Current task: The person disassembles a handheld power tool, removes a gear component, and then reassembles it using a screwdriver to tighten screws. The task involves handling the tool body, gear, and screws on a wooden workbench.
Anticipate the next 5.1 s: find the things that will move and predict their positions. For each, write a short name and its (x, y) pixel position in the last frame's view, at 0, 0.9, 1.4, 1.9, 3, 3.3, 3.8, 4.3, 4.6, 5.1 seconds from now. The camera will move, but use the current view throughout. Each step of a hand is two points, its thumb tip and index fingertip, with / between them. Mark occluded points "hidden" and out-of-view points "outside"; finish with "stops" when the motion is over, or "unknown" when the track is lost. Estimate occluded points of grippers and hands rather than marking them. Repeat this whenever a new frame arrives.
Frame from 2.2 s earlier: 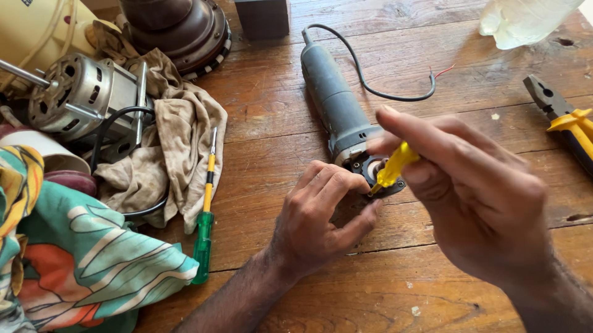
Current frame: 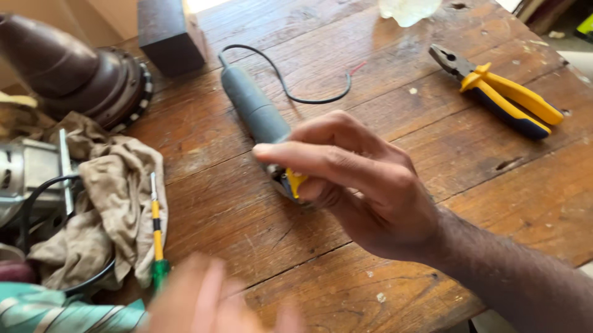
yellow tester screwdriver: (296, 180) (300, 172) (311, 155) (323, 154) (308, 170) (295, 157) (293, 157) (297, 170) (295, 177) (294, 174)
gray angle grinder: (259, 118) (264, 123) (251, 132) (251, 132) (256, 128) (254, 127) (259, 130) (259, 130) (259, 131) (255, 125)
left hand: (285, 257)/(212, 245) (339, 202)/(303, 159) (285, 217)/(268, 194) (278, 217)/(260, 203) (347, 197)/(306, 135) (348, 194)/(303, 135) (346, 193)/(302, 135) (345, 194)/(298, 136) (346, 194)/(299, 137) (338, 198)/(292, 142)
right hand: (296, 195)/(276, 162) (303, 164)/(288, 131) (301, 173)/(294, 119) (313, 169)/(308, 123) (311, 135)/(299, 101) (293, 153)/(270, 116) (298, 146)/(272, 111) (298, 151)/(283, 122) (285, 147)/(271, 125) (275, 154)/(274, 122)

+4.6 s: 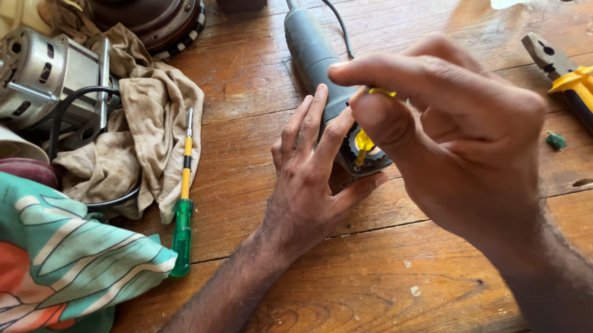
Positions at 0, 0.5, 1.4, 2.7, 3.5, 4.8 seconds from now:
yellow tester screwdriver: (365, 139) (366, 134) (375, 132) (367, 127) (370, 126) (465, 112)
right hand: (366, 99)/(353, 73) (355, 105)/(356, 70) (382, 102)/(386, 71) (383, 115)/(357, 90) (380, 111)/(360, 85) (495, 102)/(490, 63)

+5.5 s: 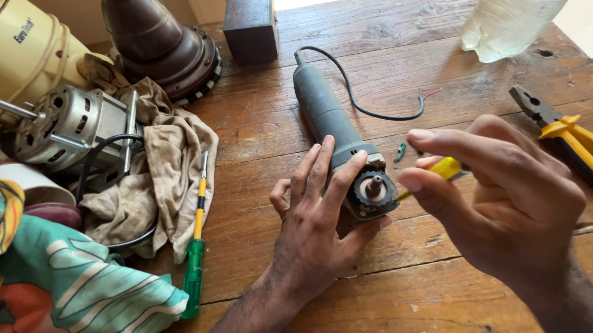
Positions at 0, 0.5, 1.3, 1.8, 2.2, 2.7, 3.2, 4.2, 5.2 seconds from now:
yellow tester screwdriver: (443, 170) (426, 162) (425, 181) (423, 166) (433, 159) (423, 167) (371, 192) (414, 161) (421, 166)
left hand: (385, 226)/(360, 156) (386, 225)/(359, 155) (386, 225)/(360, 156) (385, 224)/(359, 156) (387, 225)/(358, 155) (386, 225)/(357, 156) (380, 222)/(354, 154) (378, 216)/(350, 152) (381, 220)/(340, 150)
right hand: (415, 178)/(420, 133) (436, 153)/(432, 114) (431, 152)/(424, 119) (432, 163)/(421, 123) (451, 143)/(433, 114) (444, 150)/(423, 140) (408, 125)/(423, 166) (415, 117)/(418, 153) (406, 138)/(415, 182)

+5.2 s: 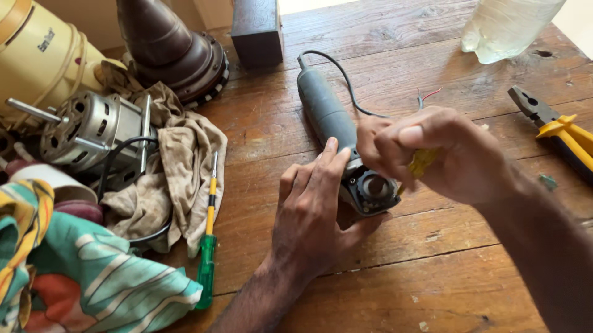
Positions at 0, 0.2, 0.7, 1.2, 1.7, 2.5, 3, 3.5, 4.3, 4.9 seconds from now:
yellow tester screwdriver: (420, 164) (421, 176) (486, 165) hidden hidden hidden hidden (500, 184) (487, 178) (479, 180)
gray angle grinder: (337, 131) (337, 133) (338, 136) (326, 150) (328, 151) (339, 142) (346, 140) (360, 139) (356, 133) (344, 144)
left hand: (383, 217)/(343, 149) (382, 218)/(339, 153) (376, 224)/(339, 156) (347, 243)/(313, 174) (332, 223)/(314, 180) (363, 227)/(323, 184) (357, 210)/(344, 197) (389, 238)/(365, 190) (379, 220)/(361, 178) (384, 250)/(332, 178)
right hand: (405, 138)/(415, 180) (422, 131)/(421, 167) (552, 99)/(489, 167) (448, 169)/(467, 185) (407, 233)/(423, 232) (451, 212)/(452, 210) (475, 200)/(471, 198) (458, 175)/(458, 173) (447, 163)/(447, 165) (441, 168)/(448, 169)

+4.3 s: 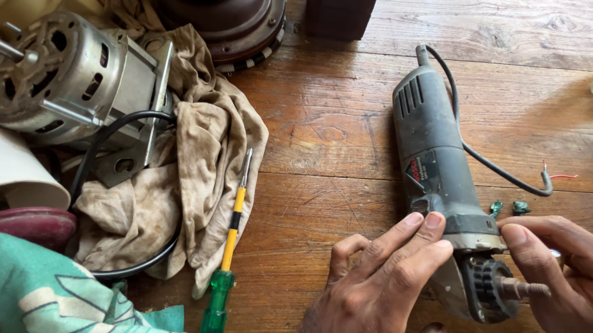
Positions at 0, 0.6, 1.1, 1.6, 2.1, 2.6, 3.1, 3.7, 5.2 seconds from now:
yellow tester screwdriver: (555, 258) (554, 265) (523, 273) (513, 283) (503, 283) hidden hidden hidden (560, 194)
gray angle grinder: (442, 180) (424, 185) (418, 187) (415, 188) (400, 186) (396, 193) (384, 206) (403, 194) (432, 191)
left hand: (447, 306)/(435, 242) (428, 326)/(393, 227) (410, 316)/(382, 224) (410, 315)/(375, 233) (369, 276)/(355, 257) (373, 279)/(364, 279) (341, 283)/(346, 272) (379, 293)/(368, 283) (419, 306)/(397, 219)
right hand: (510, 225)/(502, 223) (511, 236)/(512, 235) (485, 236)/(491, 230) (470, 252)/(468, 243) (455, 254)/(456, 252) (454, 280)/(465, 283) (469, 278)/(484, 279) outside/(445, 298) (562, 204)/(566, 168)

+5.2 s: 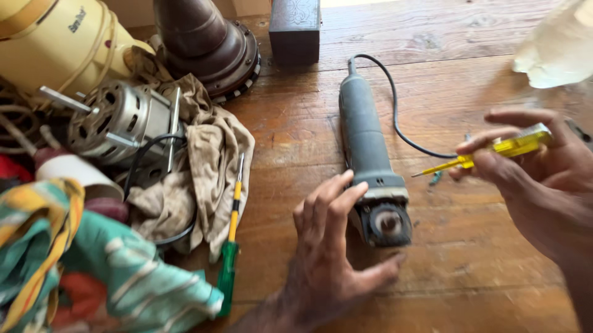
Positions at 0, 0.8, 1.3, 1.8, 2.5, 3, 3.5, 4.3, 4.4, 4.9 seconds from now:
yellow tester screwdriver: (496, 151) (416, 160) (417, 163) (413, 161) (404, 160) (390, 171) (382, 151) (382, 157) (380, 155) (383, 161)
gray angle grinder: (371, 157) (370, 146) (370, 150) (371, 149) (367, 149) (366, 150) (376, 183) stops
left hand: (395, 261)/(358, 188) (405, 258)/(380, 168) (409, 258)/(385, 170) (407, 257)/(381, 168) (409, 251)/(384, 167) (401, 253)/(379, 161) (381, 173)/(388, 157) (379, 180)/(383, 153) (385, 176)/(382, 149) (388, 185)/(389, 164)
right hand: (495, 158)/(499, 130) (395, 170)/(423, 122) (394, 178)/(428, 126) (386, 178)/(423, 127) (387, 176)/(398, 130) (399, 161)/(388, 136) (378, 168)/(370, 128) (402, 160)/(386, 141) (395, 161)/(385, 131) (389, 157)/(386, 121)

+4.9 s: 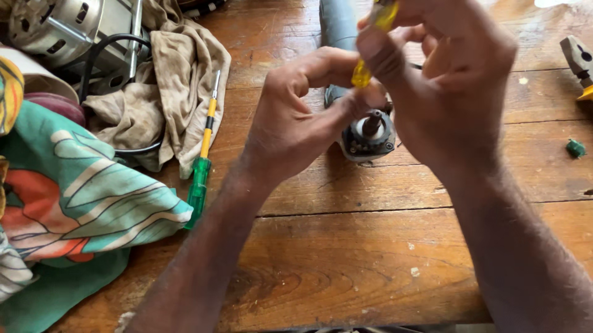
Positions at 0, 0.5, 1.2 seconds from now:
yellow tester screwdriver: (368, 63) (364, 40) (465, 42)
gray angle grinder: (348, 79) (348, 79) (357, 59)
left hand: (373, 96)/(375, 75) (356, 105)/(360, 90) (362, 109)/(357, 102)
right hand: (372, 43)/(372, 8) (357, 56)/(373, 2) (443, 59)/outside

